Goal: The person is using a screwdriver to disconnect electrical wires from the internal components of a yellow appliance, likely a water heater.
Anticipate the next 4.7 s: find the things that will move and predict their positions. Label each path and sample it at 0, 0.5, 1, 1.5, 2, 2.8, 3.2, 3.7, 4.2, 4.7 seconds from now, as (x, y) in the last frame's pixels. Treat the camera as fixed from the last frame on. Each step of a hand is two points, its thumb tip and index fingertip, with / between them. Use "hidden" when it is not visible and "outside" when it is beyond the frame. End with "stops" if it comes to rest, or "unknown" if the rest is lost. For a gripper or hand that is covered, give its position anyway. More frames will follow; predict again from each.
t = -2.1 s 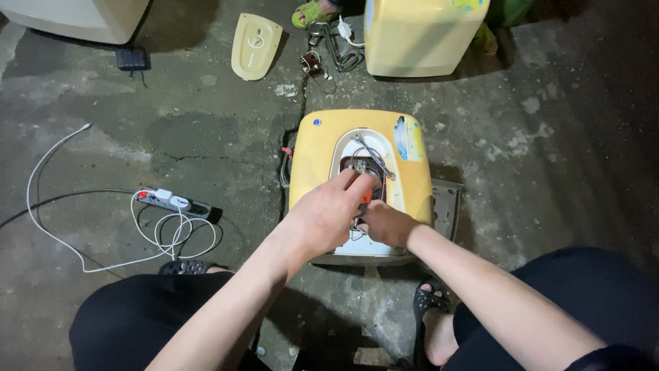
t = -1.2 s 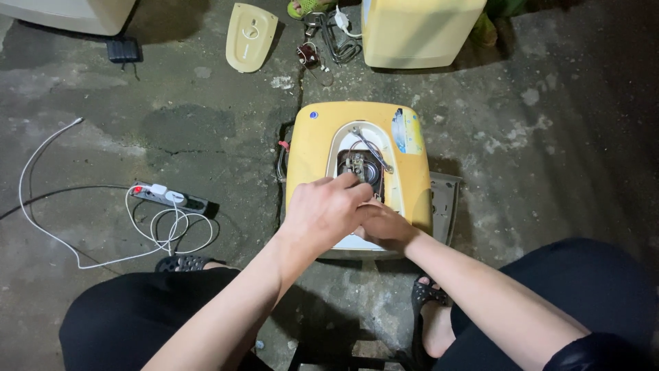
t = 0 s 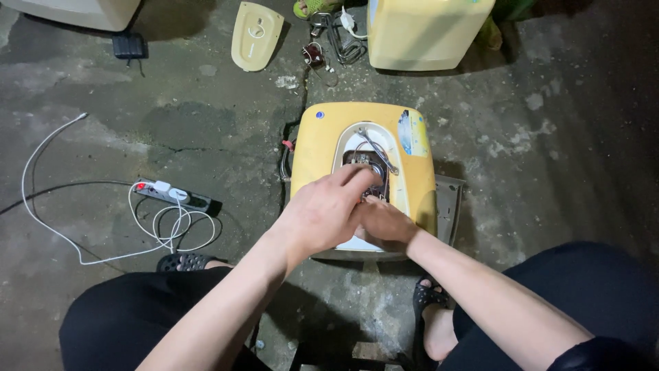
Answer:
orange and black screwdriver: (354, 201) (352, 200) (352, 201) (353, 185) (362, 194) (347, 195) (351, 195) (349, 193) (347, 191) (354, 197)
left hand: (359, 205)/(372, 181) (345, 208)/(354, 184) (358, 209)/(341, 186) (360, 203)/(370, 181) (351, 204)/(357, 180) (348, 211)/(335, 184) (368, 196)/(327, 192) (392, 208)/(389, 183) (349, 199)/(348, 176) (363, 200)/(351, 172)
right hand: (351, 219)/(354, 204) (360, 226)/(355, 203) (361, 223)/(363, 220) (363, 222)/(362, 210) (368, 219)/(373, 206) (379, 245)/(364, 225) (396, 252)/(367, 226) (381, 267)/(364, 234) (361, 220)/(368, 217) (347, 208)/(357, 208)

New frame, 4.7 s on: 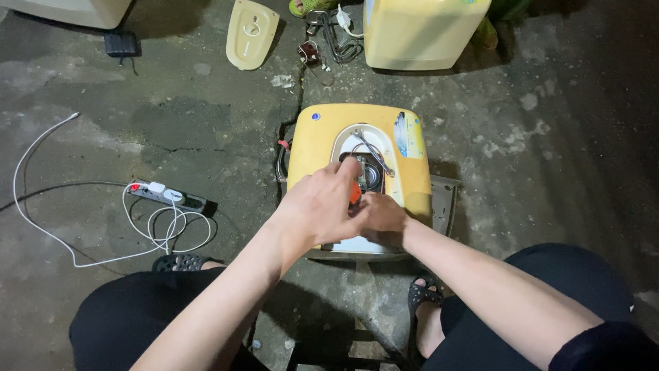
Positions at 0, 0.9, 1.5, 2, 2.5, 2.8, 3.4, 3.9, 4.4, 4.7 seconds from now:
orange and black screwdriver: (354, 201) (343, 182) (334, 180) (332, 182) (335, 187) (340, 180) (342, 181) (374, 169) stops
left hand: (363, 205)/(351, 176) (349, 183)/(347, 174) (337, 181)/(336, 172) (337, 184)/(336, 177) (343, 190)/(341, 183) (348, 187)/(346, 179) (350, 186)/(347, 179) (359, 155)/(360, 154) (357, 147)/(354, 150) (357, 153)/(353, 156)
right hand: (346, 210)/(356, 210) (363, 218)/(362, 216) (365, 231)/(370, 235) (373, 239)/(373, 237) (366, 244)/(372, 241) (362, 240)/(369, 240) (362, 242)/(364, 245) (400, 233)/(392, 229) (446, 229)/(444, 223) (453, 216)/(449, 209)

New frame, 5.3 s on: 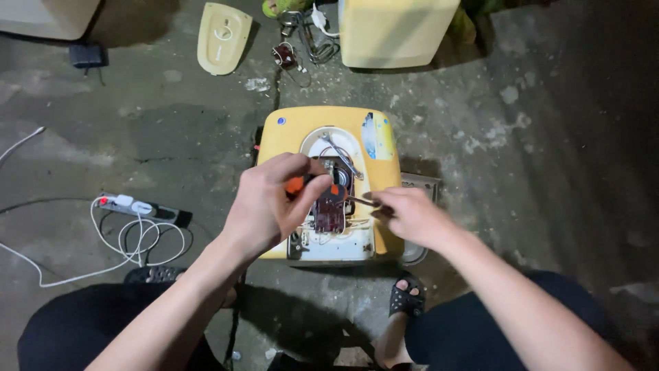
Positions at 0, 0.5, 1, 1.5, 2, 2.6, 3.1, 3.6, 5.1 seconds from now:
orange and black screwdriver: (327, 189) (291, 216) hidden hidden hidden hidden (335, 233) (334, 249) (331, 232)
left hand: (325, 176)/(320, 175) (310, 217)/(300, 207) (319, 241)/(330, 234) (312, 244)/(341, 221) (340, 228)/(322, 215) (343, 241)/(331, 207) (341, 241)/(323, 222) (323, 247)/(333, 240) (343, 248)/(342, 211)
right hand: (379, 214)/(371, 197) (340, 236)/(342, 233) (339, 241)/(340, 236) (333, 250)/(334, 243) (351, 236)/(352, 226) (339, 237)/(342, 221) (333, 244)/(343, 235) (346, 240)/(340, 238) (365, 255)/(364, 244)

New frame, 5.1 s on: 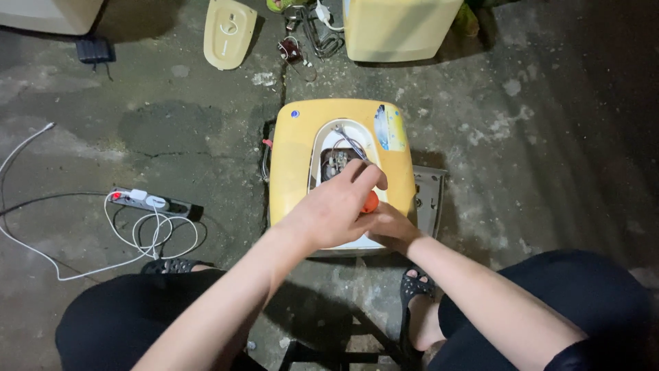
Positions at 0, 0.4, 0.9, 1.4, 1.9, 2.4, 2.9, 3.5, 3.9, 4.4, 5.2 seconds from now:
orange and black screwdriver: (369, 204) (369, 211) (373, 211) (377, 211) (392, 206) (323, 167) (293, 160) (296, 163) (293, 167) (307, 177) hidden
left hand: (380, 219)/(379, 185) (366, 216)/(382, 204) (366, 211)/(366, 193) (353, 220)/(379, 201) (387, 214)/(382, 196) (342, 176)/(315, 155) (310, 168)/(286, 146) (313, 172)/(292, 153) (307, 173)/(287, 153) (318, 190)/(306, 166) (334, 211)/(333, 185)
right hand: (379, 238)/(378, 228) (377, 246)/(375, 235) (374, 244)/(372, 232) (360, 236)/(359, 224) (358, 229)/(357, 217) (353, 228)/(359, 220) (366, 230)/(362, 226) (338, 283)/(335, 223) (365, 238)/(349, 216) (367, 240)/(348, 220) (336, 222)/(340, 211)

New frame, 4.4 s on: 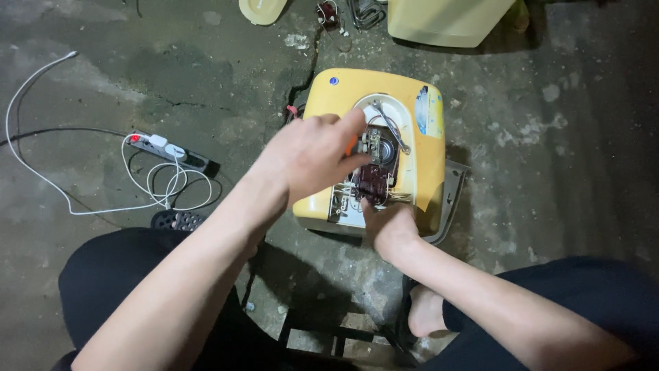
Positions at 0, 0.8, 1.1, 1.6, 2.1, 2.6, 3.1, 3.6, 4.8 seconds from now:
orange and black screwdriver: (352, 146) hidden hidden hidden hidden hidden hidden hidden (371, 159)
left hand: (361, 161)/(352, 134) (369, 186)/(372, 161) (365, 184)/(382, 162) (358, 173)/(380, 152) (357, 179)/(379, 152) (359, 190)/(392, 166) (364, 172)/(367, 147) (368, 183)/(370, 161) (370, 176)/(359, 147)
right hand: (385, 224)/(368, 202) (360, 201)/(364, 190) (366, 203)/(365, 194) (359, 195)/(362, 190) (358, 196)/(366, 197) (361, 197)/(365, 198) (363, 204)/(367, 200) (366, 189)/(377, 170) (375, 174)/(369, 155)

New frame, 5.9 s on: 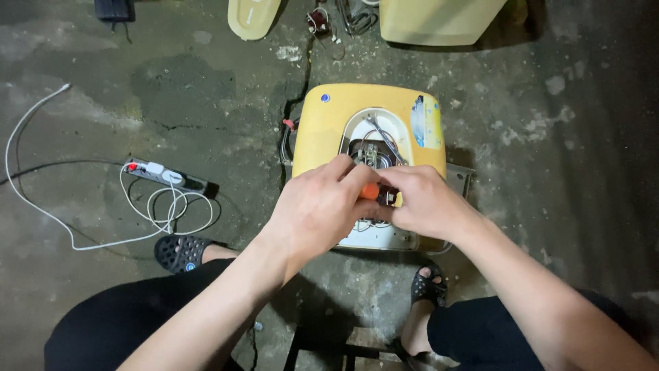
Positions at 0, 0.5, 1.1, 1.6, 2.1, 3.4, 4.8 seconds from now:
orange and black screwdriver: (377, 193) (365, 191) (372, 203) (372, 197) (373, 192) hidden (361, 206)
left hand: (376, 207)/(367, 182) (369, 200)/(357, 181) (381, 214)/(365, 190) (365, 225)/(390, 202) (363, 210)/(390, 197) (369, 209)/(382, 189) (380, 219)/(342, 195)
right hand: (383, 210)/(369, 182) (357, 236)/(358, 207) (349, 228)/(362, 194) (353, 229)/(358, 198) (361, 228)/(359, 203) (375, 209)/(368, 200) (370, 242)/(371, 207)

